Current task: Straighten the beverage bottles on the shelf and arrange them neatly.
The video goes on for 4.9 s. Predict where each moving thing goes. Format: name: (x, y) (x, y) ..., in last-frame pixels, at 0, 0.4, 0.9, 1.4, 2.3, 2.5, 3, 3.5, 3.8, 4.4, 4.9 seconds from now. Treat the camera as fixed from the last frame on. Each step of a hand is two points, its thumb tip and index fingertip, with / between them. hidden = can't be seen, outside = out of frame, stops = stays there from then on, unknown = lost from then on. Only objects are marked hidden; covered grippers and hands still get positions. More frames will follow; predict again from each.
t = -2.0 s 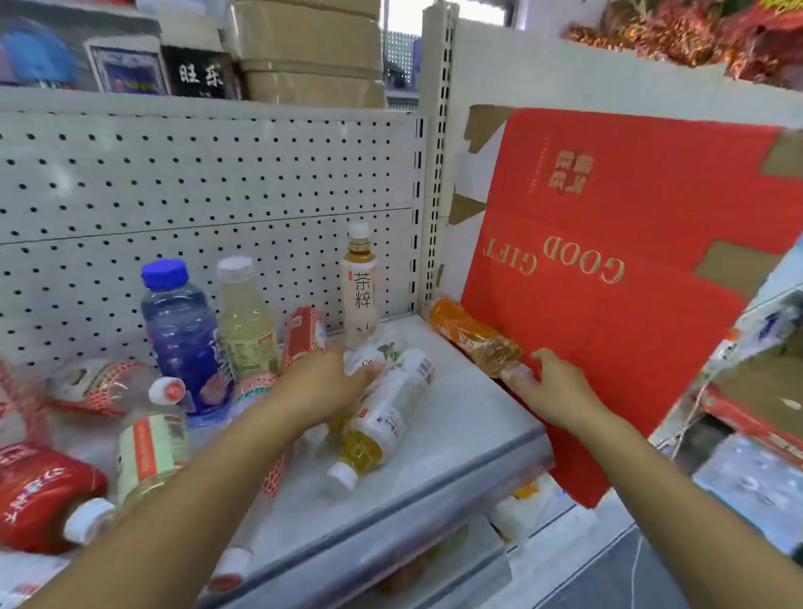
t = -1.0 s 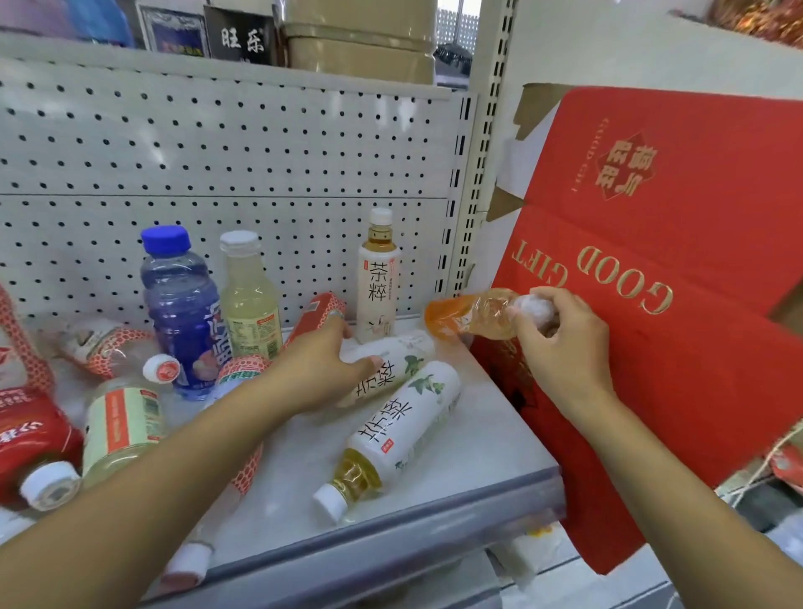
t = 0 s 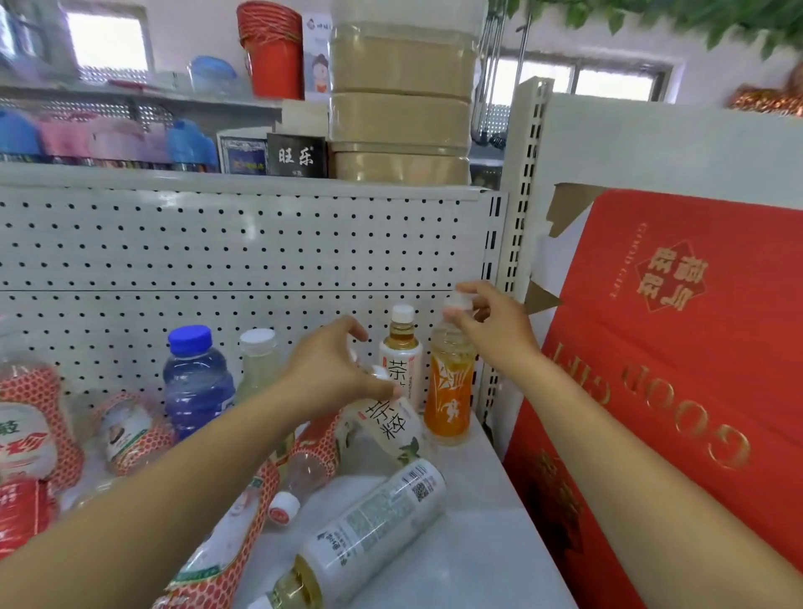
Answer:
orange drink bottle: (450, 374) (438, 362) stops
white-label tea bottle: (391, 424) (434, 404) (450, 399) (467, 400) stops
white-label tea bottle: (361, 534) (361, 534) (361, 534) (357, 533) (392, 493) (411, 459) (445, 453) (448, 455) (450, 453) (425, 419) (426, 415)
red-patterned lychee soda bottle: (311, 455) (311, 455) (311, 455) (311, 455) (311, 455) (315, 467) (307, 452) (329, 417) (334, 409) (345, 389) (332, 373)
left hand: (404, 391)/(370, 340) (465, 381)/(441, 352) (419, 401)/(410, 375) (331, 530)/(320, 482) (309, 501)/(321, 468) (318, 522)/(341, 480) (342, 461)/(349, 428) (365, 342)/(362, 337) (362, 337)/(353, 325) (360, 358)/(343, 322) (229, 474)/(230, 454)
right hand: (448, 305)/(457, 281) (471, 409)/(477, 393) (440, 436)/(456, 395) (451, 443)/(490, 418) (378, 538)/(385, 459) (393, 502)/(413, 441) (427, 469)/(451, 426) (432, 467)/(452, 429) (427, 476)/(452, 427) (391, 447)/(440, 422) (335, 535)/(355, 504)

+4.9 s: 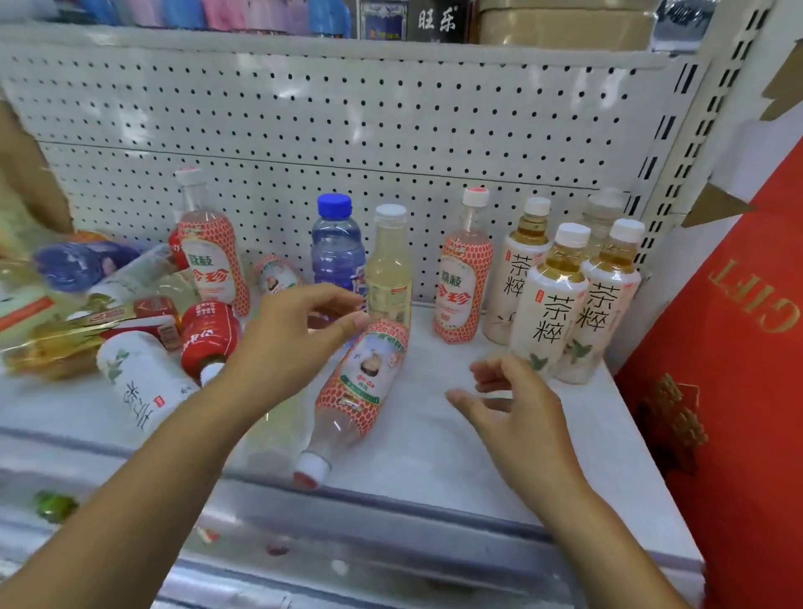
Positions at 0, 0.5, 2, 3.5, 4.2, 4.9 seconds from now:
red-patterned lychee soda bottle: (356, 389) (356, 389) (350, 332) (383, 291) (373, 278) (373, 278)
red-patterned lychee soda bottle: (276, 274) (276, 274) (266, 276) (296, 253) (290, 231) (290, 231)
pale yellow lemon drink bottle: (276, 433) (276, 433) (276, 433) (276, 433) (282, 374) (280, 338)
red juice bottle: (210, 339) (210, 339) (210, 339) (210, 339) (191, 345) (205, 346)
left hand: (367, 319)/(368, 305) (255, 349)/(258, 338) (304, 349)/(321, 333) (283, 174)/(287, 171) (192, 346)/(213, 327) (197, 358)/(243, 325)
right hand: (448, 389)/(469, 369) (276, 541)/(285, 418) (318, 339)/(343, 312) (366, 237)/(407, 222) (248, 419)/(306, 363) (273, 314)/(319, 311)

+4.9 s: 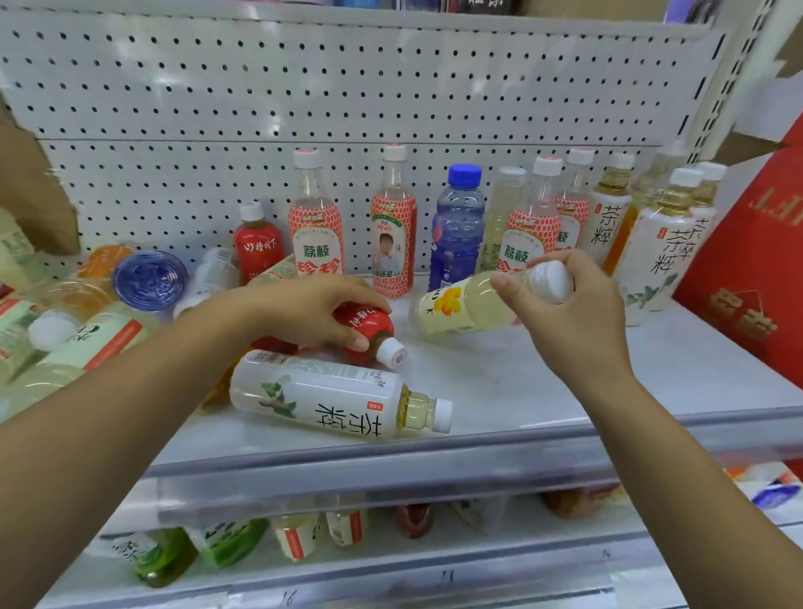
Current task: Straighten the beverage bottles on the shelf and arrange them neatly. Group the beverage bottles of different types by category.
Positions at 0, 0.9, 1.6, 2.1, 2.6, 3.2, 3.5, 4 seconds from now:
pale yellow lemon drink bottle: (483, 301) (487, 276) stops
red juice bottle: (364, 333) (398, 297) (391, 297) stops
white-label tea bottle: (333, 396) (333, 396) (333, 396) (355, 356) (352, 310) (302, 272) stops
amber drink bottle with red and gold label: (226, 342) (226, 342) (226, 342) (226, 342) (226, 342) (209, 349) (189, 319) (295, 296)
left hand: (370, 344)/(395, 306) (387, 275)/(386, 267) (311, 351)/(315, 342) (316, 378)/(297, 342) (307, 343)/(312, 335) (192, 387)/(171, 334) (156, 289)/(128, 259) (221, 317)/(230, 285)
right hand: (498, 274)/(531, 266) (473, 216)/(503, 192) (383, 390)/(396, 344) (399, 370)/(400, 308) (357, 254)/(350, 248) (326, 305)/(369, 297) (183, 378)/(240, 310) (265, 332)/(320, 292)

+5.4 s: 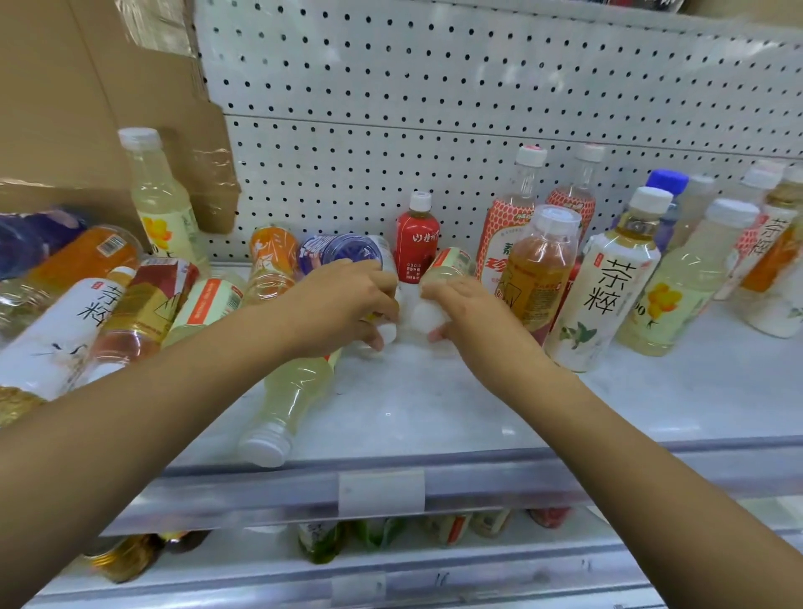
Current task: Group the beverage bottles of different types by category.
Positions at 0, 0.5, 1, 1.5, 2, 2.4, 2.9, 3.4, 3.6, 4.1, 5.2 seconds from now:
pale yellow lemon drink bottle: (442, 283) (466, 276) (454, 257) (440, 249) (447, 202) stops
white-label tea bottle: (383, 320) (389, 323) (373, 229) (372, 222) (371, 201) stops
blue sports drink bottle: (341, 254) (341, 254) (341, 254) (341, 254) (341, 254) (332, 256) (350, 241) (387, 245) (418, 258) (448, 254) (446, 255)
pale yellow lemon drink bottle: (291, 396) (291, 396) (291, 396) (291, 396) (291, 396) (291, 396) (291, 396) (291, 396) (291, 396) (291, 396) (314, 285)
left hand: (387, 343)/(396, 319) (392, 353)/(418, 326) (385, 199)/(381, 182) (379, 133)/(380, 152) (341, 156)/(339, 154) (261, 234)/(278, 257) (280, 208)/(285, 245) (391, 232)/(373, 207) (393, 252)/(395, 213) (275, 370)/(339, 354) (352, 305)/(374, 265)
right hand: (445, 326)/(420, 289) (484, 265)/(490, 239) (474, 211)/(469, 179) (447, 200)/(452, 163) (432, 208)/(452, 179) (300, 256)/(342, 228) (349, 228)/(363, 227) (358, 296)/(403, 246) (385, 314)/(426, 263) (412, 324)/(457, 292) (431, 335)/(435, 334)

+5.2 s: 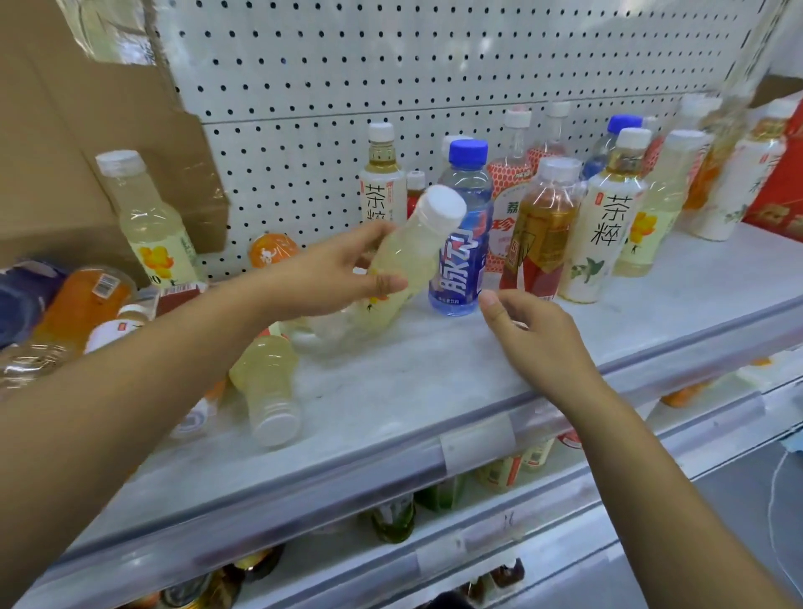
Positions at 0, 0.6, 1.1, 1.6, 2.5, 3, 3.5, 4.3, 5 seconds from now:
pale yellow lemon drink bottle: (404, 261) (385, 243) (380, 236) stops
pale yellow lemon drink bottle: (267, 383) (267, 383) (267, 383) (224, 308) (233, 228) (220, 215) stops
orange drink bottle: (274, 251) (274, 251) (294, 283) (291, 255) (301, 214) (301, 216) (280, 173) stops
white-label tea bottle: (115, 331) (115, 331) (115, 331) (115, 331) (115, 331) (115, 331) (97, 388) (83, 389) (141, 268)
amber drink bottle with red and gold label: (198, 404) (198, 404) (198, 404) (198, 404) (198, 404) (198, 404) (176, 352) (205, 342) (257, 269)
left hand: (409, 281)/(413, 243) (315, 277)/(312, 258) (268, 452)/(293, 373) (244, 331)/(246, 271) (218, 143)/(218, 159) (178, 197)/(175, 186) (123, 375)/(79, 375) (100, 379)/(120, 388) (185, 318)/(130, 276)
right hand: (483, 293)/(476, 294) (380, 291)/(402, 275) (294, 344)/(314, 301) (311, 267)/(311, 247) (284, 120)/(268, 101) (270, 151)/(268, 100) (158, 379)/(187, 334) (236, 334)/(264, 324) (216, 188)/(236, 166)

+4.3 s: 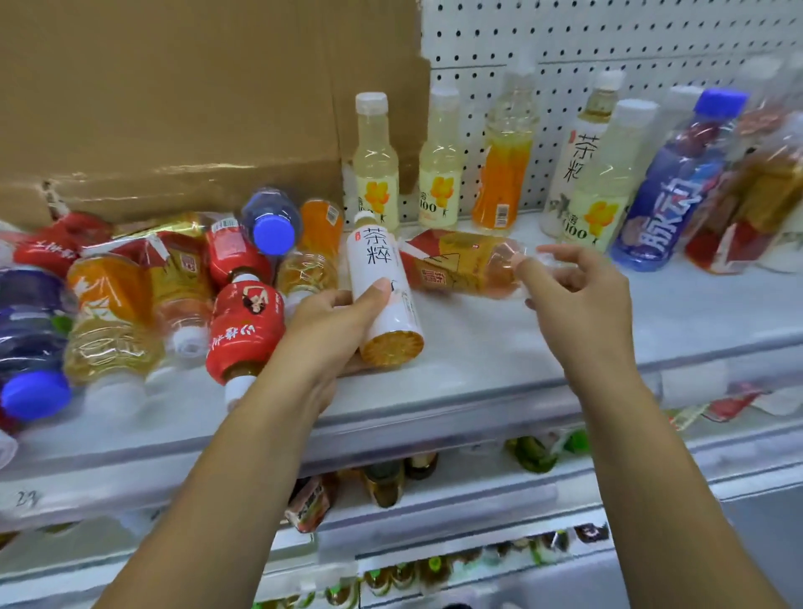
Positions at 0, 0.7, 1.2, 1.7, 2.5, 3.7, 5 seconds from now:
white-label tea bottle: (381, 289) (398, 196) (407, 186) (406, 163) stops
amber drink bottle with red and gold label: (467, 264) (497, 203) (490, 197) (487, 190) stops
orange drink bottle: (311, 255) (311, 255) (311, 255) (311, 255) (356, 248) (379, 235) (320, 162)
blue sports drink bottle: (271, 221) (271, 221) (271, 221) (271, 221) (291, 235) (301, 248) (281, 192)
left hand: (387, 284)/(378, 297) (424, 245)/(377, 205) (427, 239)/(391, 202) (324, 249)/(303, 229) (327, 291)/(333, 257) (320, 296)/(344, 265) (258, 202)/(261, 197)
right hand: (521, 255)/(532, 251) (493, 126)/(499, 107) (497, 131)/(504, 111) (385, 260)/(393, 241) (364, 285)/(382, 238) (400, 240)/(411, 216) (306, 145)/(322, 123)

